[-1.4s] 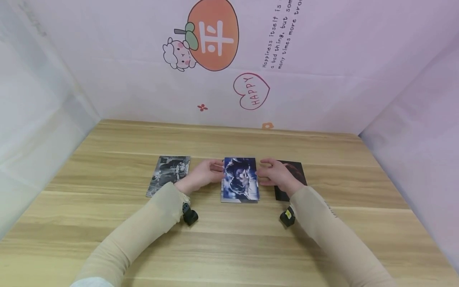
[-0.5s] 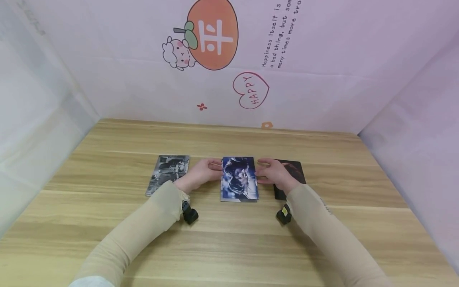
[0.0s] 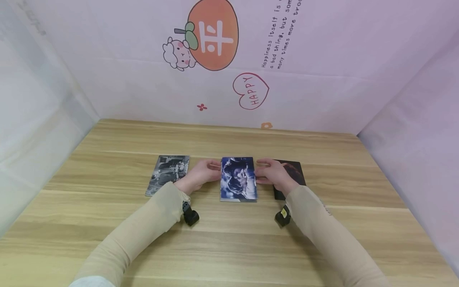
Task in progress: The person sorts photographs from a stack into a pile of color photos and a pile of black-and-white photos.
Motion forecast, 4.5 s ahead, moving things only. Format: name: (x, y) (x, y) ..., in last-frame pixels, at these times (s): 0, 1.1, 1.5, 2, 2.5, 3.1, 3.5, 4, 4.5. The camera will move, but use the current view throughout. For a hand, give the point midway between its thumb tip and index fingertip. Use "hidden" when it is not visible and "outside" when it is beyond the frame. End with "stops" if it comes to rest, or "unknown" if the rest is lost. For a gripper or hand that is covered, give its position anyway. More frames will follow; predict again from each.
blue and white color photo: (238, 178) (235, 174) (235, 173) (238, 172) (259, 172) (283, 178) (290, 179) stops
left hand: (226, 170) (224, 168) (224, 166) (226, 165) (247, 167) (272, 172) (279, 175) (278, 176) (278, 178)
right hand: (260, 166) (257, 164) (256, 163) (261, 162) (281, 161) (302, 171) (308, 172) stops

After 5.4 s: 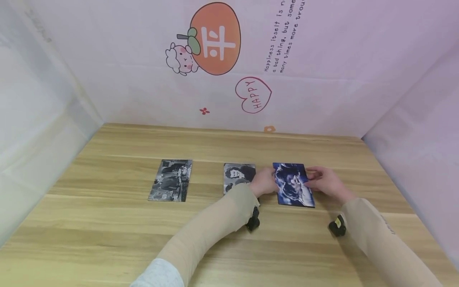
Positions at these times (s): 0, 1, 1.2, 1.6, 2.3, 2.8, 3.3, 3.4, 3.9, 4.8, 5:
left hand: (281, 180) (281, 172) (276, 170) (265, 163) (245, 166) (235, 169) (232, 172) stops
right hand: (310, 177) (304, 167) (300, 168) (290, 165) (273, 168) (263, 174) (261, 176) (260, 177) (259, 178) (261, 176) (261, 175)

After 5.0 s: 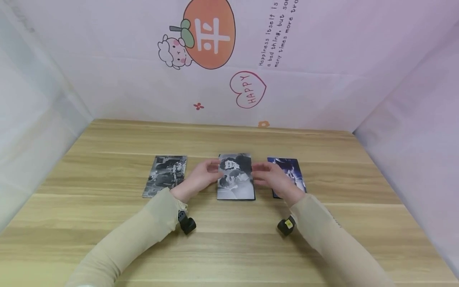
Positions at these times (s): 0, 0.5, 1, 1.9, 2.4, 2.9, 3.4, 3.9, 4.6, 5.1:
black-and-white close-up photo of two people: (235, 176) (232, 174) (222, 172) (193, 172) (174, 173) (163, 175) (164, 176) stops
left hand: (227, 168) (221, 166) (211, 165) (181, 168) (162, 169) (153, 171) (156, 172) (157, 175) (158, 176) (156, 171)
right hand: (256, 170) (253, 169) (245, 168) (216, 167) (197, 168) (183, 169) stops

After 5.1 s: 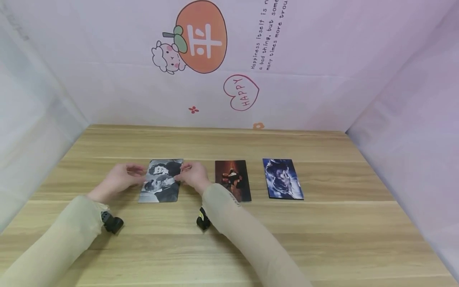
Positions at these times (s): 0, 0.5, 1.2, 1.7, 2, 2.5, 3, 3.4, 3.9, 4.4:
left hand: (152, 175) (157, 170) (174, 168) (188, 170) (197, 171) (211, 173) (220, 175) stops
right hand: (181, 174) (183, 167) (199, 165) (218, 168) (228, 168) (244, 169) (253, 169) (253, 170) (251, 172) (250, 172)

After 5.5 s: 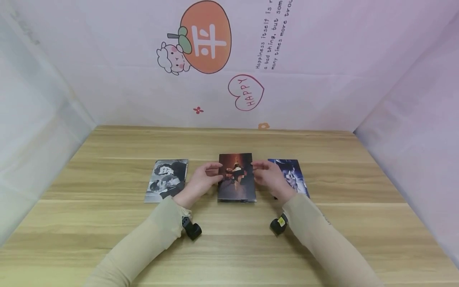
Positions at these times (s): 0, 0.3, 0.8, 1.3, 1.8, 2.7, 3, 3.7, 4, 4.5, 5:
dark red color photo with figures: (237, 176) (238, 177) (247, 179) (262, 176) (280, 175) (287, 177) stops
left hand: (227, 172) (226, 172) (234, 173) (250, 171) (270, 171) (277, 174) (278, 175) (278, 178) (278, 177) (278, 177) (280, 173)
right hand: (257, 168) (258, 167) (267, 170) (282, 169) (297, 171) (304, 171) (305, 170) (305, 172) (305, 174) (304, 174) (305, 169)

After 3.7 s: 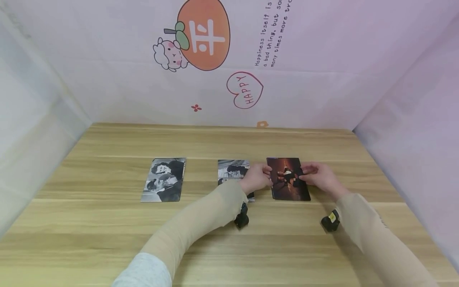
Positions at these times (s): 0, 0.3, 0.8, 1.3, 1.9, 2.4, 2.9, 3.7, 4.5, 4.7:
left hand: (277, 177) (277, 177) (277, 176) (279, 172) (267, 168) (245, 168) (229, 167) (221, 168) stops
right hand: (304, 172) (304, 173) (303, 173) (304, 168) (292, 168) (278, 167) (262, 164) (254, 171) stops

